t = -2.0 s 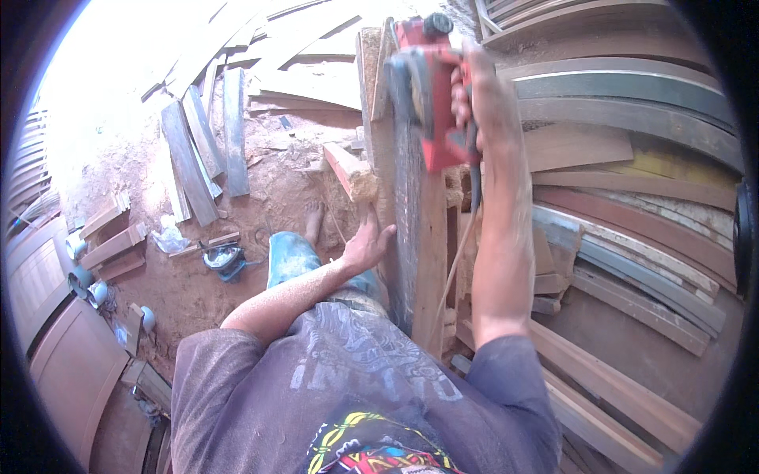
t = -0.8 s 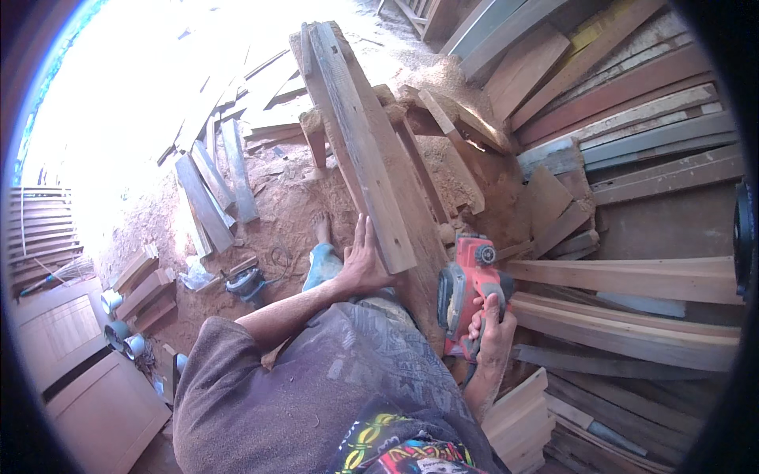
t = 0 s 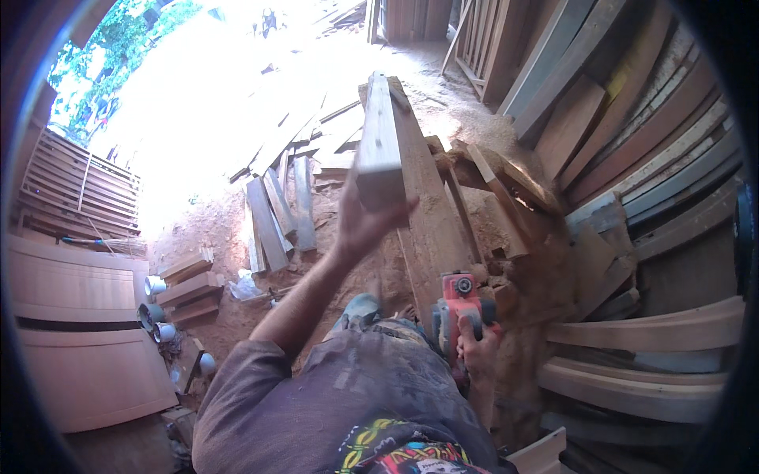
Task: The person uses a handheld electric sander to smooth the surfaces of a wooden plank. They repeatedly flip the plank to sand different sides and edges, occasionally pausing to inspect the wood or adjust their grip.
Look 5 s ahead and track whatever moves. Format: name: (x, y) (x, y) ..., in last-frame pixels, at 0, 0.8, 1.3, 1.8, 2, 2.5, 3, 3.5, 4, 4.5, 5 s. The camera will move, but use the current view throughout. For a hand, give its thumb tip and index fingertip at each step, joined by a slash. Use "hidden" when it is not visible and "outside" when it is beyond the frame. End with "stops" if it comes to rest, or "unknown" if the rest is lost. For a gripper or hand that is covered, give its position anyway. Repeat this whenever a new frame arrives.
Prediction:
red electric planer: (463, 318) (459, 310) (460, 315) (477, 334) (456, 321) (425, 247) (403, 149) (388, 96) (380, 62) (469, 212) (502, 335)
long wooden plank: (379, 140) (374, 113) (378, 118) (408, 185) (412, 192) (405, 170) (406, 161) (421, 179) (418, 162) (417, 170) (411, 180)
left hand: (415, 198)/(386, 165) (420, 148)/(391, 119) (420, 150)/(395, 127) (445, 286)/(407, 234) (439, 285)/(405, 234) (425, 291)/(423, 250) (399, 208)/(403, 175) (393, 212)/(400, 184) (395, 212)/(401, 184) (390, 196)/(396, 164) (392, 207)/(419, 192)
right hand: (463, 319)/(459, 332) (458, 314)/(459, 328) (457, 314)/(457, 327) (490, 345)/(475, 348) (473, 334)/(460, 346) (442, 243)/(438, 270) (417, 134)/(417, 160) (394, 73)/(394, 93) (385, 34)/(383, 54) (501, 205)/(484, 225) (526, 351)/(509, 349)

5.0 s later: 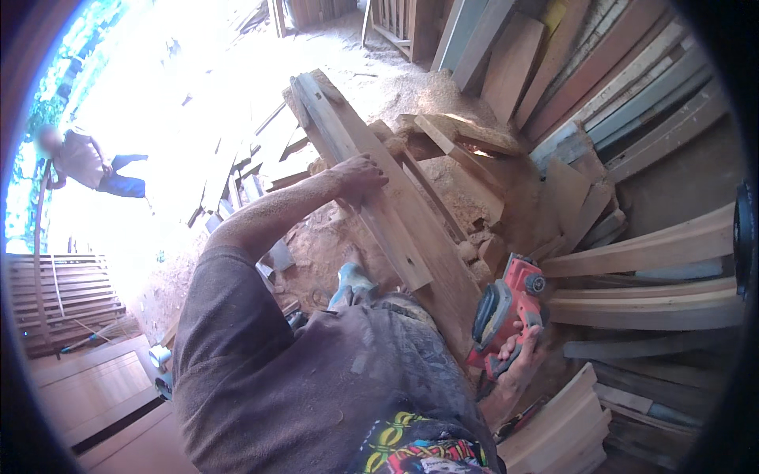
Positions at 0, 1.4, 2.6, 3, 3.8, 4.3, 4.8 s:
red electric planer: (510, 314) (470, 330) (462, 308) (467, 307) stops
long wooden plank: (365, 178) (385, 223) (371, 230) (380, 226) (383, 223) (368, 241) (374, 223)
left hand: (355, 213)/(379, 188) (354, 300)/(364, 291) (268, 289)/(263, 282) (392, 312)/(390, 288) (423, 321)/(402, 284) (394, 331)/(380, 301) (415, 315)/(397, 290)
right hand: (537, 324)/(520, 324) (480, 323)/(478, 331) (460, 319)/(465, 318) (465, 316)/(471, 317) stops

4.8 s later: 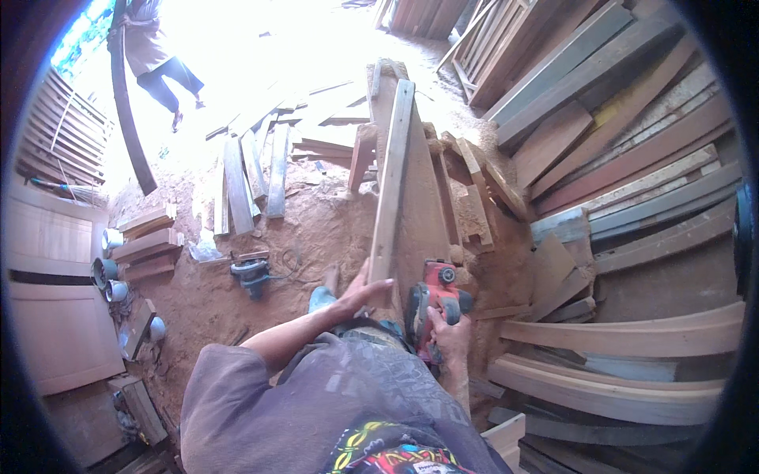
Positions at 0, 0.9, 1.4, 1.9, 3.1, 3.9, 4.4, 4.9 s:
long wooden plank: (393, 187) (389, 169) (396, 159) (410, 128) (431, 112) (427, 124) (400, 151) (400, 151)
left hand: (390, 281)/(380, 260) (398, 261)/(389, 239) (407, 233)/(400, 223) (433, 210)/(392, 156) (439, 144)/(400, 118) (460, 176)/(422, 135) (425, 258)/(390, 210) (421, 258)/(389, 209)

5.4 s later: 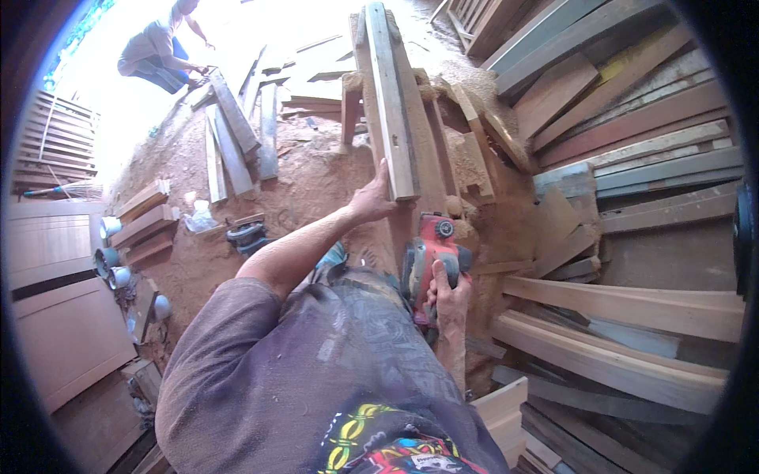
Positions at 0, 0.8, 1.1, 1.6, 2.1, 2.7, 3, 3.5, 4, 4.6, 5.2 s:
red electric planer: (435, 263) (406, 204) (403, 177) (394, 126) (386, 79) (372, 44) (370, 30) (360, 2) (395, 7) (455, 252) (430, 253)
long wooden plank: (390, 97) (388, 99) (388, 90) (389, 86) (389, 87) (388, 105) (390, 97) (385, 77) (388, 87) (391, 106) (386, 97)
left hand: (408, 206)/(377, 157) (394, 217)/(391, 173) (390, 224)/(391, 175) (383, 216)/(390, 183) (378, 149)/(391, 122) (373, 154)/(380, 120) (374, 154)/(380, 122) (378, 153)/(382, 125) (381, 151)/(386, 119) (377, 150)/(375, 108) (309, 222)/(298, 218)
right hand: (434, 264)/(431, 271) (429, 207)/(422, 235) (426, 174)/(419, 202) (417, 110)/(412, 139) (400, 54)/(398, 81) (385, 15)/(383, 38) (380, 1)/(373, 19) outside outside/(411, 5) (477, 255)/(455, 273) (437, 261)/(430, 275)

